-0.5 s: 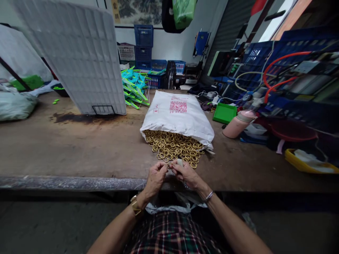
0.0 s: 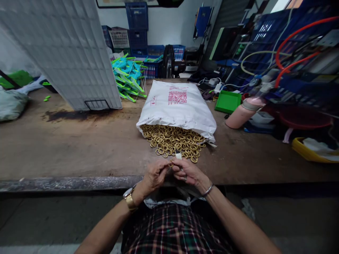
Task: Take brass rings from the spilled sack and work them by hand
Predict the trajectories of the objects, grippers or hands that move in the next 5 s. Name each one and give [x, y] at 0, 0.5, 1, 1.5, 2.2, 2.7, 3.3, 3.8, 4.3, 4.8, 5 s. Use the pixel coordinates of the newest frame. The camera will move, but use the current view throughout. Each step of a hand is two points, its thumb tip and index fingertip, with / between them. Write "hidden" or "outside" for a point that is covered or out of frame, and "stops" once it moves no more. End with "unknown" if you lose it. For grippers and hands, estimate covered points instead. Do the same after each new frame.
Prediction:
small trimming knife with pale handle: [179, 156] [174, 166] [173, 167] [170, 175] [168, 163] [166, 154] [171, 168] [171, 165] [172, 164] [166, 171] [165, 172]
brass ring: [171, 165] [166, 170] [166, 174] [166, 174] [165, 174] hidden hidden hidden hidden hidden hidden
left hand: [168, 168]/[173, 164] [168, 171]/[168, 174] [165, 174]/[165, 179] [166, 172]/[164, 177] [164, 176]/[166, 183] [155, 171]/[157, 175] [163, 168]/[163, 172] [164, 170]/[164, 174] [162, 170]/[162, 176] [161, 169]/[160, 174] [161, 170]/[159, 176]
right hand: [171, 161]/[173, 163] [166, 166]/[169, 172] [166, 168]/[169, 177] [172, 179]/[167, 179] [171, 166]/[167, 163] [165, 156]/[166, 153] [164, 169]/[165, 170] [164, 167]/[167, 173] [166, 165]/[167, 172] [167, 175]/[162, 174] [168, 177]/[162, 175]

